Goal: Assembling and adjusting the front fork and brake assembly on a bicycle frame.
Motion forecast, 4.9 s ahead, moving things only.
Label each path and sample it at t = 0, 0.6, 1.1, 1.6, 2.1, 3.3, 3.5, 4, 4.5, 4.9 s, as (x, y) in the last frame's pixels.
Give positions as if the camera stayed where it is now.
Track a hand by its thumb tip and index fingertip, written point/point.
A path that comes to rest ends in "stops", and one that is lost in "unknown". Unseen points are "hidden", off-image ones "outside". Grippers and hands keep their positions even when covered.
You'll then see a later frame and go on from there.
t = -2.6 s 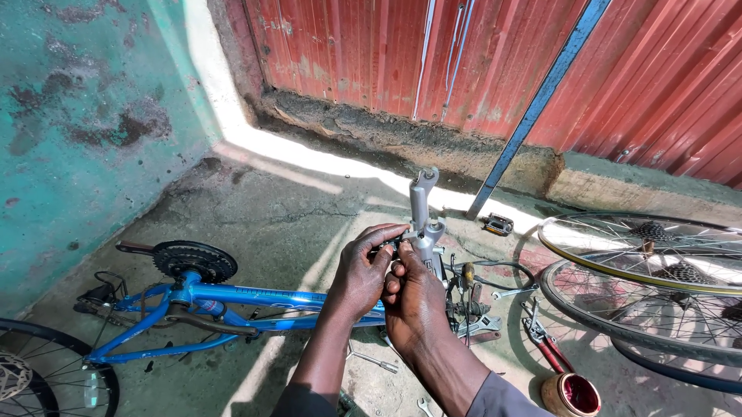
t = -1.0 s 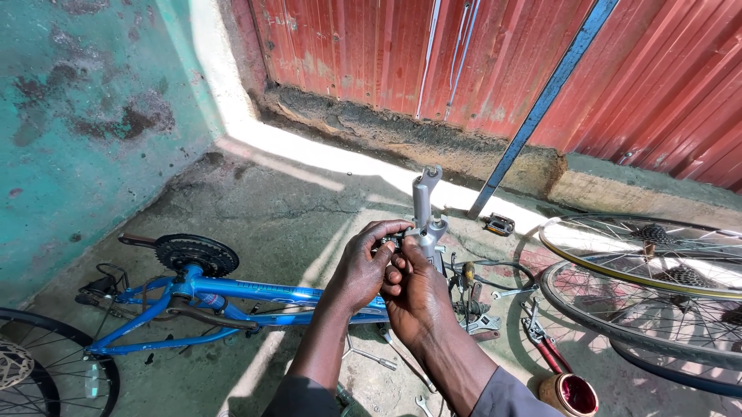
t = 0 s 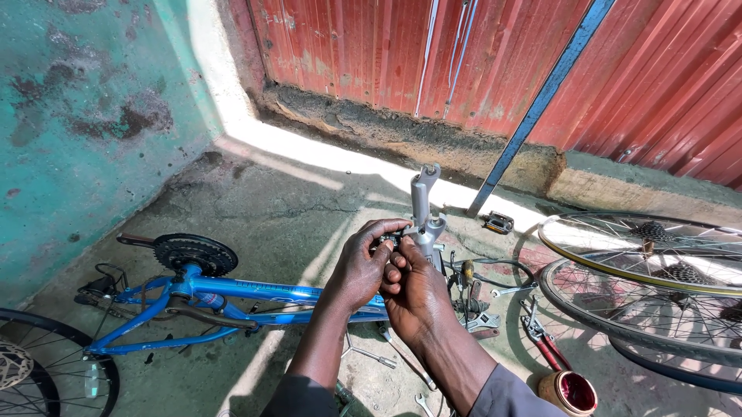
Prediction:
left hand: (390, 246)/(407, 232) (394, 245)/(408, 231) (392, 245)/(408, 224) (399, 245)/(409, 224) (401, 260)/(410, 223) stops

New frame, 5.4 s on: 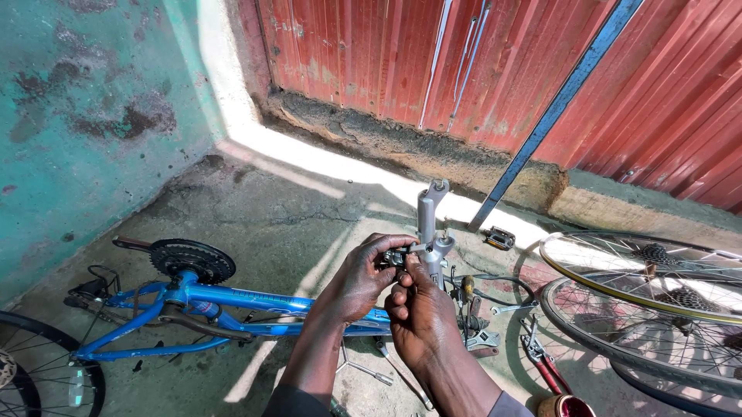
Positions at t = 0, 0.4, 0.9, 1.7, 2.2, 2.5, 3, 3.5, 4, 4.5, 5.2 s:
silver suspension fork: (431, 243) (431, 243) (431, 243) (431, 243) (431, 243) (431, 243) (431, 243) (431, 243) (431, 243) (419, 275) (431, 251)
black disc brake caliper: (394, 257) (393, 256) (394, 254) (393, 254) (393, 254) (393, 253) (392, 252) (394, 253) (375, 277) stops
blue bicycle frame with crankset: (225, 306) (225, 306) (225, 306) (225, 306) (225, 306) (225, 306) (225, 306) (225, 306) (225, 306) (226, 322) (246, 318)
left hand: (396, 276)/(413, 242) (402, 266)/(415, 245) (398, 262)/(416, 241) (394, 264)/(413, 239) (392, 267)/(413, 240) (397, 262)/(414, 240) (396, 264)/(411, 239) (402, 264)/(414, 241) (279, 257)/(282, 250) (197, 322)/(197, 318) (224, 318)/(218, 313)
right hand: (416, 260)/(413, 265) (424, 259)/(406, 261) (415, 259)/(410, 262) (414, 256)/(410, 260) (414, 253)/(413, 258) (421, 249)/(409, 255) (417, 251)/(412, 258) (418, 253)/(411, 257) (466, 258)/(460, 273) (457, 264)/(433, 259) (472, 215)/(433, 225)

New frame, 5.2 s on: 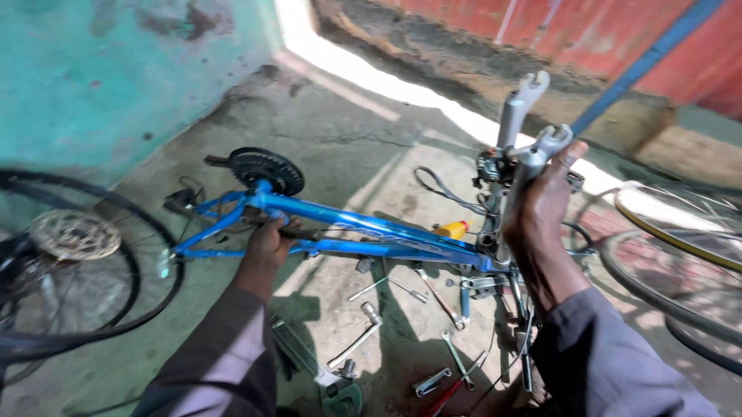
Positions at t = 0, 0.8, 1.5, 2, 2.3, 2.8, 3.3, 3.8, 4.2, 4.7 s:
silver suspension fork: (514, 168) (536, 138) (533, 142) (536, 149) (508, 134) stops
blue bicycle frame with crankset: (304, 222) (309, 214) (306, 218) (296, 207) stops
folding hex key multi-tool: (432, 381) (432, 381) (432, 381) (432, 381) (432, 381) (440, 370) (446, 362) (607, 320) hidden (521, 166)
left hand: (284, 220)/(278, 215) (300, 231)/(306, 216) (308, 234)/(307, 226) (307, 202)/(323, 234) (409, 288)/(404, 281) (421, 309)/(417, 305) (440, 367)/(435, 367) (483, 259)/(475, 237) (435, 191)/(425, 165) (419, 181)/(422, 173)
right hand: (583, 124)/(519, 141) (626, 114)/(549, 129) (626, 109)/(565, 131) (611, 127)/(571, 136) (550, 103)/(561, 85) (467, 265)/(481, 260) (506, 333)/(472, 317) (486, 297)/(484, 232) (467, 208)/(465, 177) (474, 146)/(450, 167)

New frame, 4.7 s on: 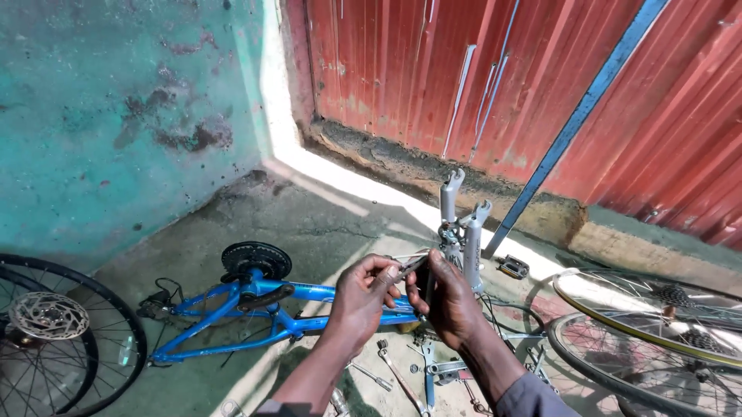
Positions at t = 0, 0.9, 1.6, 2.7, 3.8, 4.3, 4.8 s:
folding hex key multi-tool: (420, 271) (532, 323) (451, 258) (555, 340) (509, 240) (509, 239) (509, 234)
left hand: (398, 276)/(400, 270) (415, 276)/(413, 278) (423, 273)/(424, 275) (423, 278)/(422, 284) (468, 244)/(476, 241) stops
right hand: (435, 251)/(420, 266) (425, 287)/(423, 273) (434, 280)/(431, 273) (425, 324)/(429, 306) (481, 269)/(483, 260) (483, 267)/(485, 256) (486, 256)/(483, 257)

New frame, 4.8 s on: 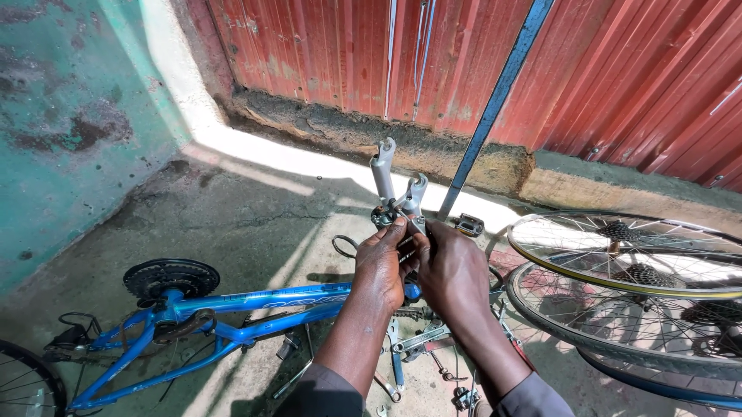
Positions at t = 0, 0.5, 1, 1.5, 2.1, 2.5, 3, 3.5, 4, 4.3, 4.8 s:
folding hex key multi-tool: (417, 232) (414, 238) (420, 243) (413, 242) (422, 246) (425, 259) (421, 244) (420, 235) (412, 230) (415, 238) (410, 239)
left hand: (401, 222)/(409, 221) (396, 217)/(411, 225) (417, 223)/(414, 246) (405, 219)/(411, 246) (419, 226)/(416, 244) (404, 220)/(429, 222) (421, 230)/(430, 239) (414, 225)/(430, 227) (390, 226)/(390, 247) (378, 225)/(376, 214) (382, 227)/(377, 215)
right hand: (418, 237)/(417, 236) (421, 229)/(417, 234) (408, 246)/(410, 257) (426, 230)/(421, 258) (418, 254)/(428, 247) (426, 234)/(425, 263) (414, 256)/(435, 254) (422, 238)/(419, 271) (408, 224)/(432, 243) (422, 219)/(409, 257) (416, 214)/(403, 257)

